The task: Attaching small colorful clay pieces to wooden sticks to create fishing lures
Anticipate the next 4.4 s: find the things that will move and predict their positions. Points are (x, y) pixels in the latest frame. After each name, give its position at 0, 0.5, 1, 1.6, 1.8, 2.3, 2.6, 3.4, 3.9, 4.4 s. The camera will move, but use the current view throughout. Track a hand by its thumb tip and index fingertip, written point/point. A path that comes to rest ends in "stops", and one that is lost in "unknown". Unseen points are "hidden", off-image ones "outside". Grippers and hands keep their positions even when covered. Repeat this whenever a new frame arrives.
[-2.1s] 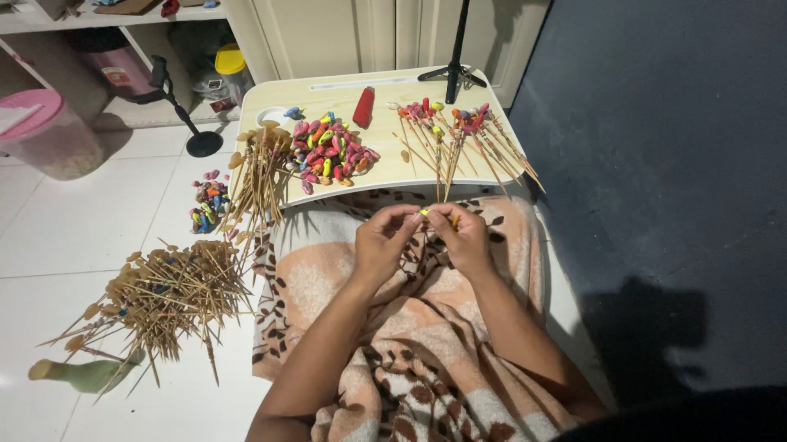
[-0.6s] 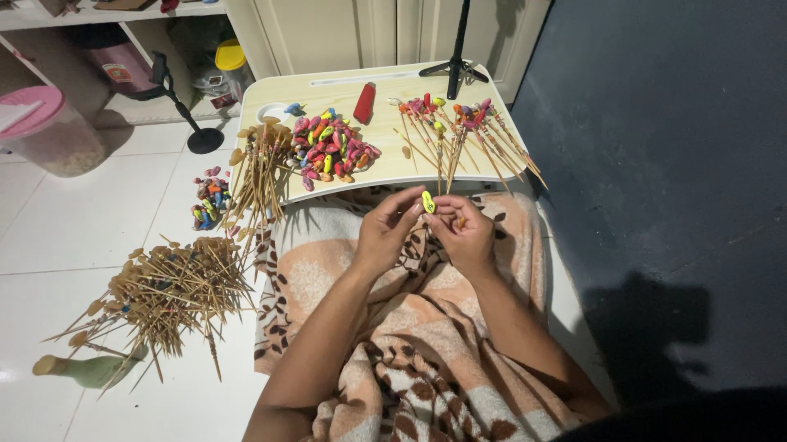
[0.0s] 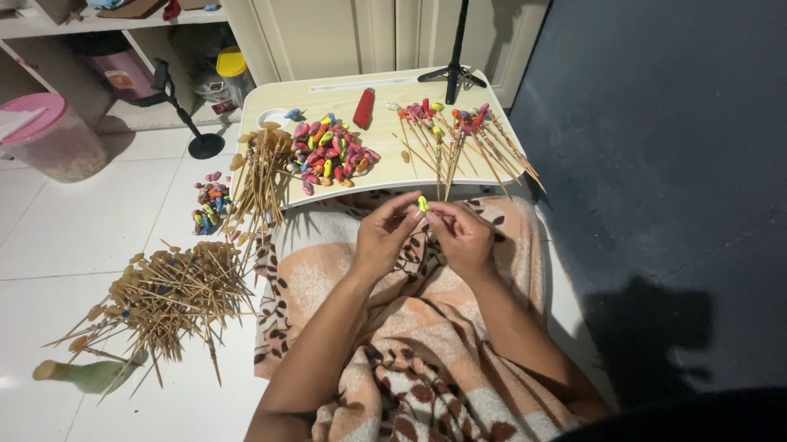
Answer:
yellow clay piece: (422, 204) (424, 206) (425, 204) (425, 205) (423, 205) (425, 212) (423, 211) (418, 217) (365, 218) hidden
small orange hand tool: hidden (445, 232) hidden hidden hidden hidden (458, 223) (462, 231) (465, 234) (460, 223)
left hand: (424, 219)/(419, 193) (428, 220)/(423, 196) (425, 215)/(424, 185) (427, 217)/(424, 190) (426, 219)/(420, 194) (425, 220)/(422, 201) (425, 224)/(420, 203) (423, 229)/(418, 206) (372, 226)/(363, 214) (338, 166)/(338, 161)
right hand: (429, 214)/(430, 205) (434, 213)/(429, 209) (428, 218)/(432, 204) (430, 219)/(434, 205) (431, 221)/(432, 207) (433, 214)/(432, 210) (432, 216)/(432, 212) (440, 215)/(435, 215) (475, 221)/(442, 215) (466, 218)/(442, 210)

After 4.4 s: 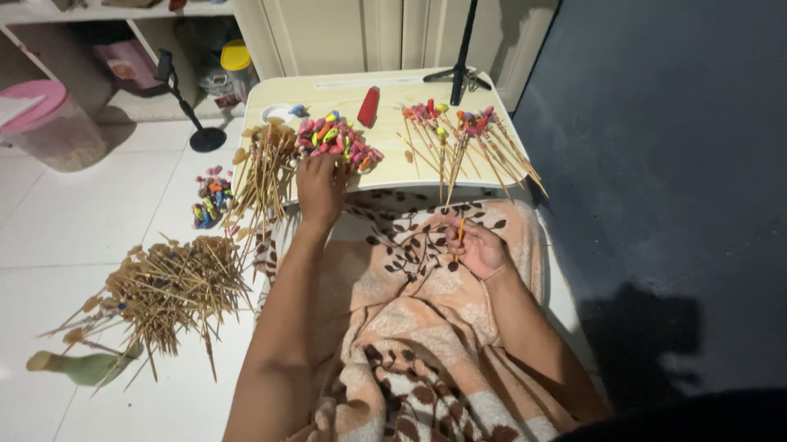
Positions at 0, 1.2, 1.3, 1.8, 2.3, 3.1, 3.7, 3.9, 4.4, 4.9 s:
yellow clay piece: (440, 130) (440, 130) (440, 130) (440, 130) (438, 130) (371, 214) (376, 230) stops
beaded wooden stick: (441, 169) (441, 169) (441, 169) (441, 169) (440, 168) (416, 236) (422, 226) stops
left hand: (342, 167)/(343, 161) (353, 225)/(354, 217) (354, 227)/(354, 219) (356, 224)/(357, 218) (356, 224)/(358, 218) (362, 217)/(372, 205) (381, 235)/(380, 221) stops
right hand: (467, 225)/(444, 216) (476, 217)/(465, 211) (473, 217)/(463, 211) (437, 200)/(446, 193) (435, 188)/(448, 189) (438, 245)/(437, 245) (454, 229)/(445, 220) (454, 225)/(445, 214) stops

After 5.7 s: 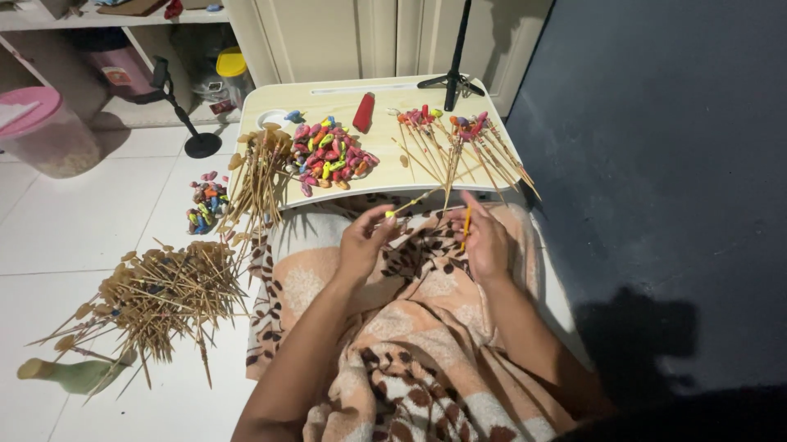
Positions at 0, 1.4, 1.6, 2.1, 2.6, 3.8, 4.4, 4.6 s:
yellow clay piece: (390, 214) (415, 221) (418, 221) (415, 221) (416, 216) (427, 217) (422, 223) (422, 231)
beaded wooden stick: (437, 188) (469, 179) (474, 177) (483, 201) (490, 216) (489, 239) (457, 274) (446, 286)
small orange hand tool: (466, 226) (458, 230) (453, 232) (453, 235) (453, 238) hidden hidden (429, 237)
left hand: (393, 222)/(389, 207) (423, 232)/(418, 209) (423, 232)/(417, 210) (418, 231)/(415, 209) (422, 227)/(423, 205) (428, 227)/(432, 209) (420, 228)/(427, 217) (416, 239)/(430, 230)
right hand: (474, 210)/(466, 194) (440, 224)/(442, 221) (435, 227)/(438, 225) (434, 227)/(429, 221) (428, 230)/(427, 222) (438, 224)/(437, 223) (439, 231)/(438, 231) (443, 241)/(439, 229)

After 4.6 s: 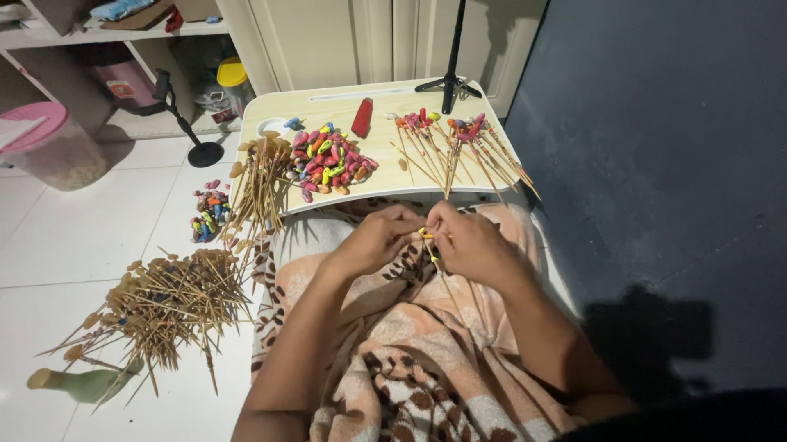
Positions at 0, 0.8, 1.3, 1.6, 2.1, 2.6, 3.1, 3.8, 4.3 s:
yellow clay piece: (422, 231) (426, 227) (420, 216) (421, 217) (416, 216) (421, 212) (425, 216) (432, 218) (433, 229)
beaded wooden stick: (446, 285) (484, 265) (482, 247) (481, 250) (477, 256) (481, 251) (486, 247) (477, 266) (452, 267)
left hand: (416, 239)/(430, 230) (422, 232)/(426, 221) (427, 223)/(427, 210) (426, 225)/(427, 212) (417, 222)/(422, 212) (423, 217)/(427, 205) (431, 225)/(428, 209) (430, 225)/(437, 211) (439, 237)/(444, 215)
right hand: (443, 240)/(438, 229) (438, 235)/(440, 237) (434, 229)/(438, 222) (431, 231)/(440, 222) (433, 230)/(428, 227) (431, 227)/(433, 221) (432, 228)/(433, 215) (439, 223)/(443, 212) (440, 228)/(441, 221)

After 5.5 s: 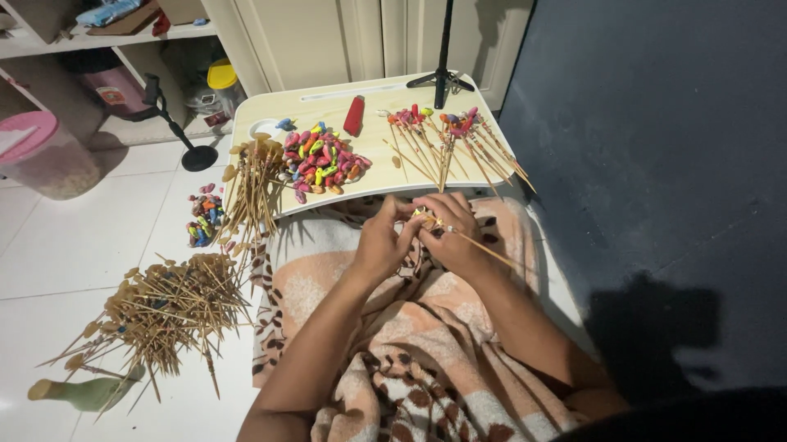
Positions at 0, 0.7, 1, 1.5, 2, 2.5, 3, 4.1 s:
yellow clay piece: (418, 212) hidden hidden hidden hidden hidden (418, 205) (431, 224)
beaded wooden stick: (478, 244) (408, 205) (403, 200) (446, 194) (482, 180) (480, 159) (438, 173) (393, 201)
small orange hand tool: (429, 217) (424, 225) (424, 227) (427, 224) (433, 213) hidden hidden (462, 214)
left hand: (424, 221)/(412, 211) (412, 218)/(415, 208) (413, 218)/(413, 218) (407, 205)/(403, 207) (418, 204)/(409, 204) (411, 206)/(407, 206) (407, 212)/(401, 204) (428, 234)/(430, 216)
right hand: (421, 224)/(414, 201) (412, 221)/(424, 224) (411, 222)/(430, 234) (400, 220)/(429, 226) (412, 215)/(419, 193) (412, 215)/(399, 185) (421, 214)/(406, 190) (434, 221)/(434, 218)

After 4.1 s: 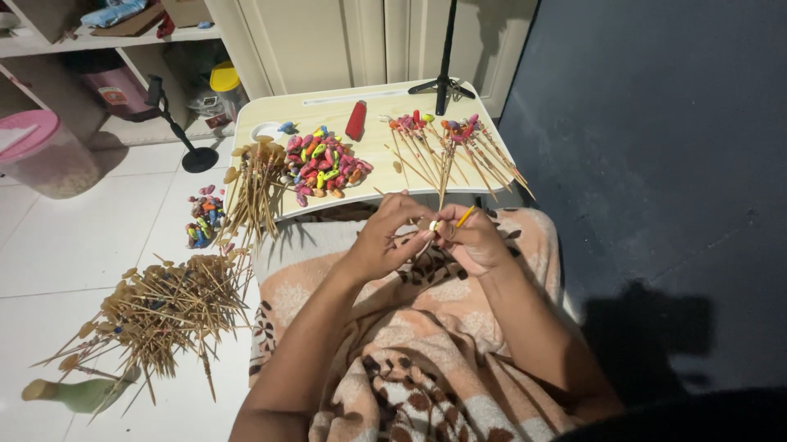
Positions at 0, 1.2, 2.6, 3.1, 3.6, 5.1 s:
yellow clay piece: (434, 226) (429, 222) (437, 202) (444, 232) (446, 230) (439, 227)
beaded wooden stick: (396, 203) hidden (393, 222) (400, 258) (407, 294) (407, 294)
small orange hand tool: (465, 216) (453, 211) (464, 200) (460, 223) stops
left hand: (432, 235)/(434, 217) (433, 234)/(436, 209) (384, 236)/(383, 229) (329, 216)/(326, 210) (241, 187)/(231, 180) (349, 218)/(352, 216)
right hand: (437, 223)/(437, 220) (435, 219)/(429, 214) (441, 202)/(443, 201) (444, 228)/(441, 231) (449, 229)/(447, 229) (443, 225)/(438, 224)

